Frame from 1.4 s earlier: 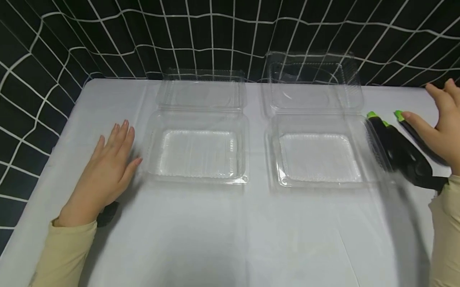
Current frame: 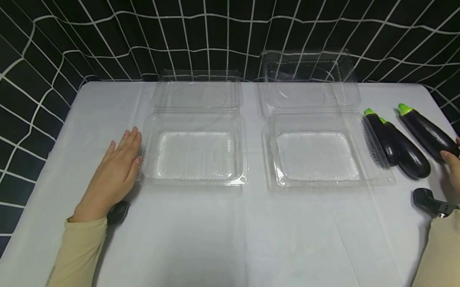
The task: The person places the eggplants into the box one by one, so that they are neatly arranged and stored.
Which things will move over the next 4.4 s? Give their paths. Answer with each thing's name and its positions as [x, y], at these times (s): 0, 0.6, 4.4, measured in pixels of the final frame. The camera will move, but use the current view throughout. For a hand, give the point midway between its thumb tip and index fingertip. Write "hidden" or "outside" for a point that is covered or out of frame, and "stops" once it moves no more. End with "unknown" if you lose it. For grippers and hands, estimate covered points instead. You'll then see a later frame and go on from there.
dark purple eggplant with green stem: [430, 134] [429, 135] [371, 66]
right hand: [441, 144] [439, 146] [389, 91]

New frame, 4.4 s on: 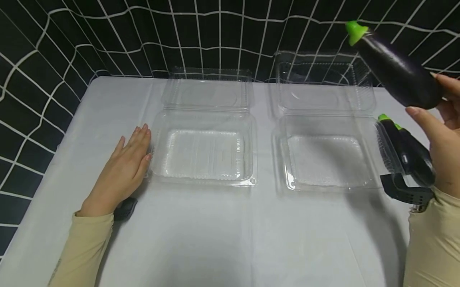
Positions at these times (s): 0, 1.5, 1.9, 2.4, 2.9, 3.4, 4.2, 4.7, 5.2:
dark purple eggplant with green stem: [397, 69] [243, 125] [234, 132] [225, 145] [219, 161] [220, 165] [211, 166] [201, 167] [201, 166]
right hand: [411, 96] [280, 137] [272, 143] [260, 153] [250, 163] [248, 164] [241, 165] [233, 166] [234, 166]

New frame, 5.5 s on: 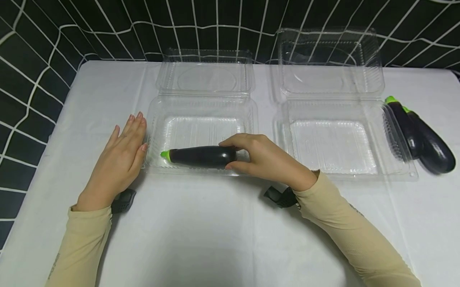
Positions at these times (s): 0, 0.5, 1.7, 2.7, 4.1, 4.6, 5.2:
dark purple eggplant with green stem: [201, 156] [201, 158] [204, 150] stops
right hand: [234, 156] [235, 156] [236, 155] [266, 144] [316, 139] [336, 138] [354, 133]

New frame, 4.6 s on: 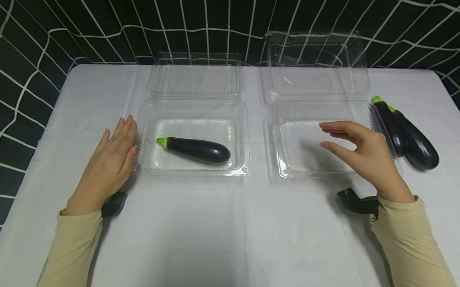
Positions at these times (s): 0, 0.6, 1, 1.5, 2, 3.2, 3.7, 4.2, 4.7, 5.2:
right hand: [324, 137] [341, 132] [351, 129] [366, 124] [378, 124] [413, 127] [418, 130] [414, 136] [407, 137] [408, 139]

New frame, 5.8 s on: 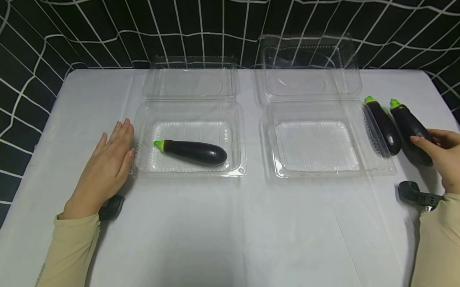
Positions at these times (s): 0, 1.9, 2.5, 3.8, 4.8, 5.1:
dark purple eggplant with green stem: [413, 130] [417, 102] [398, 101] [321, 90] [283, 98] [260, 103]
right hand: [411, 135] [422, 110] [404, 110] [332, 103] [298, 111] [279, 115]

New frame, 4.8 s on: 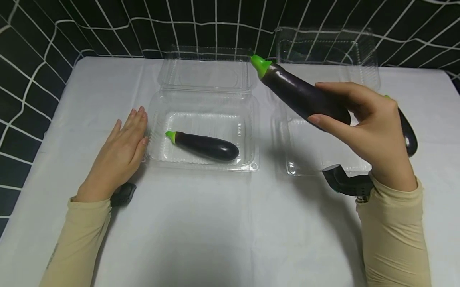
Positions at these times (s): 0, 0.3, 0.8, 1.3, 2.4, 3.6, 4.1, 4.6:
dark purple eggplant with green stem: [302, 94] [277, 99] [257, 102] [233, 109] [207, 130] stops
right hand: [317, 109] [297, 112] [278, 113] [255, 119] [227, 133] [231, 133] [230, 135] [230, 132]

